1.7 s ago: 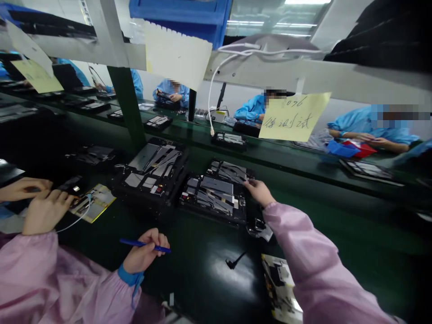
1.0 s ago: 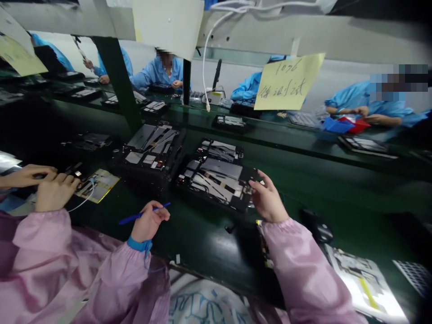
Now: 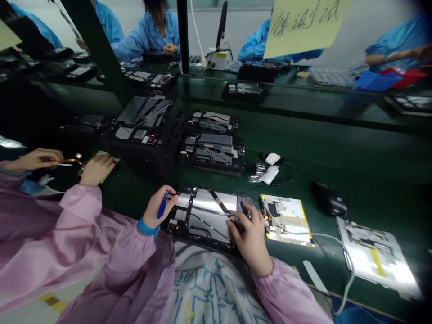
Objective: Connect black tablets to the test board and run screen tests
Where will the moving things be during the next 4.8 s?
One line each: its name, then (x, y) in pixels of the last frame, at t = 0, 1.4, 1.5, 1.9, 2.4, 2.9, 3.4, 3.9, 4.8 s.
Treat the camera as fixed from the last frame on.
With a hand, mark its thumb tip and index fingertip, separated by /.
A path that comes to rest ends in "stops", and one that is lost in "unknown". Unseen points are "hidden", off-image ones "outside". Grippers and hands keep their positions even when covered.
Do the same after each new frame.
black tablet: (206, 219) (232, 233) (223, 225) (209, 218) (234, 226) stops
blue pen tool: (163, 204) (145, 231) (147, 213) (164, 203) (239, 189) (239, 186) (248, 189) (262, 217) (265, 212)
left hand: (178, 196)/(175, 194) (164, 212)/(158, 206) (167, 201)/(158, 200) (176, 193)/(167, 194) (240, 189)/(238, 186) (237, 183)/(240, 184) (246, 187)/(249, 185) (274, 212)/(266, 205) (265, 205)/(266, 207)

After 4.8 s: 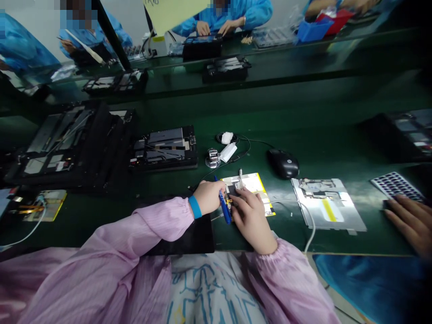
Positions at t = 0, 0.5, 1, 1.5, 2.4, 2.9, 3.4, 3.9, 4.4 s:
blue pen tool: (223, 202) (223, 203) (223, 204) (224, 202) (221, 215) (223, 215) stops
left hand: (221, 196)/(222, 197) (221, 196)/(222, 198) (221, 196)/(223, 198) (222, 196)/(224, 199) (223, 203)/(221, 207) (224, 205)/(224, 208) stops
right hand: (235, 207)/(229, 198) (233, 207)/(228, 197) (233, 207)/(227, 198) (232, 208)/(225, 197) (241, 210)/(235, 203) (237, 211)/(231, 203) stops

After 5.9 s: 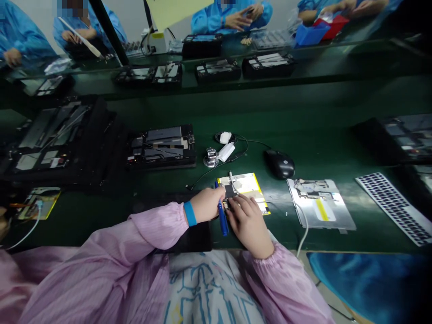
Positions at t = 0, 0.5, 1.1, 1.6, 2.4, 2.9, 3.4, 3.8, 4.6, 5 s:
blue pen tool: (221, 212) (221, 211) (221, 212) (213, 209) (213, 210) (214, 211) (214, 210) (213, 209) stops
left hand: (222, 204)/(221, 204) (221, 204)/(220, 204) (221, 205)/(221, 205) (219, 204)/(214, 204) (216, 204)/(213, 204) (215, 205)/(213, 204) (215, 204)/(213, 203) stops

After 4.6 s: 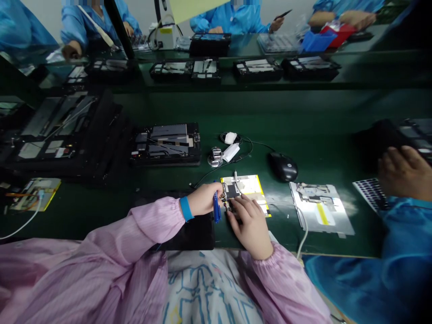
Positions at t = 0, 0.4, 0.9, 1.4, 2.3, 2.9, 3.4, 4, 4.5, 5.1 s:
black tablet: (182, 234) (182, 234) (182, 234) (182, 234) (182, 234) (166, 226) (169, 226) (173, 226) (175, 228) (169, 233)
blue pen tool: (216, 205) (217, 205) (217, 205) (217, 204) (127, 200) (118, 205) (126, 205) (132, 204) (134, 204) (116, 207)
left hand: (218, 203)/(217, 199) (218, 202)/(217, 199) (217, 202)/(217, 199) (217, 203)/(217, 199) (140, 193)/(130, 195) (130, 195)/(122, 199) (133, 193)/(125, 198) (136, 195)/(128, 199) (139, 195)/(130, 199) (123, 194)/(123, 200)
right hand: (229, 212)/(229, 201) (229, 212)/(227, 201) (229, 212)/(228, 201) (229, 212)/(228, 201) (231, 204)/(239, 189) (226, 194)/(236, 183) (182, 250)/(178, 225) (173, 245)/(172, 218) (159, 265)/(146, 253) (132, 199)/(134, 201)

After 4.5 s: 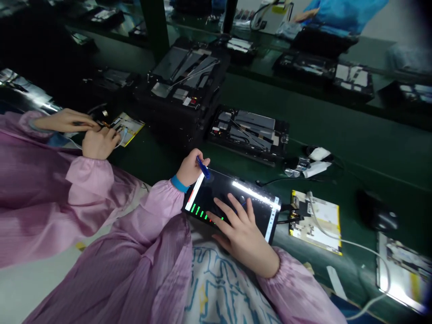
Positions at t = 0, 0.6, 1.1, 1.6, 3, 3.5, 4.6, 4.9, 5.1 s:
blue pen tool: (203, 167) (190, 162) stops
clear protective film: (232, 207) (227, 203) (253, 214) hidden (311, 212) (312, 198) (255, 203) (236, 201) (232, 202)
left hand: (210, 161)/(201, 160) (203, 153)/(197, 159) (207, 157)/(198, 159) (207, 157)/(198, 159) (207, 155)/(199, 158) (207, 156)/(199, 159) (211, 157)/(201, 161) (208, 152)/(201, 160) (208, 152)/(201, 160)
right hand: (215, 231)/(206, 215) (208, 161)/(206, 164) (292, 197)/(287, 200) unknown

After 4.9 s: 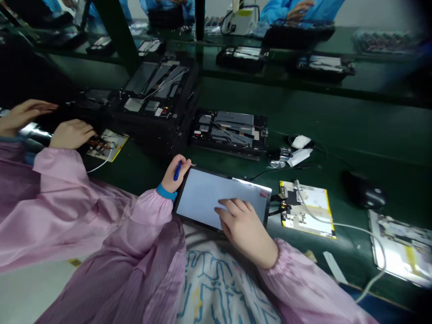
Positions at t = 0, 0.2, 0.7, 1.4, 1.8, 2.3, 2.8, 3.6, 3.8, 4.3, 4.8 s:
blue pen tool: (178, 170) (178, 170) (178, 169) (179, 171) (180, 170) (180, 170) (179, 169) (180, 171) (180, 170) (177, 168) (173, 162)
left hand: (191, 159)/(186, 166) (191, 158)/(186, 166) (192, 159)/(185, 166) (193, 159)/(186, 166) (194, 160)/(186, 167) (194, 160)/(186, 166) (194, 159)/(186, 165) (195, 161)/(187, 166) (195, 161)/(187, 166) (192, 159)/(185, 163) (196, 158)/(184, 156)
right hand: (222, 217)/(213, 211) (246, 223)/(242, 216) (260, 231)/(270, 197) (257, 231)/(266, 196) (243, 237)/(246, 207) (225, 234)/(214, 218) (233, 221)/(231, 200) (234, 233)/(226, 225) (233, 233)/(225, 224) (268, 207)/(263, 196) (297, 200)/(289, 204)

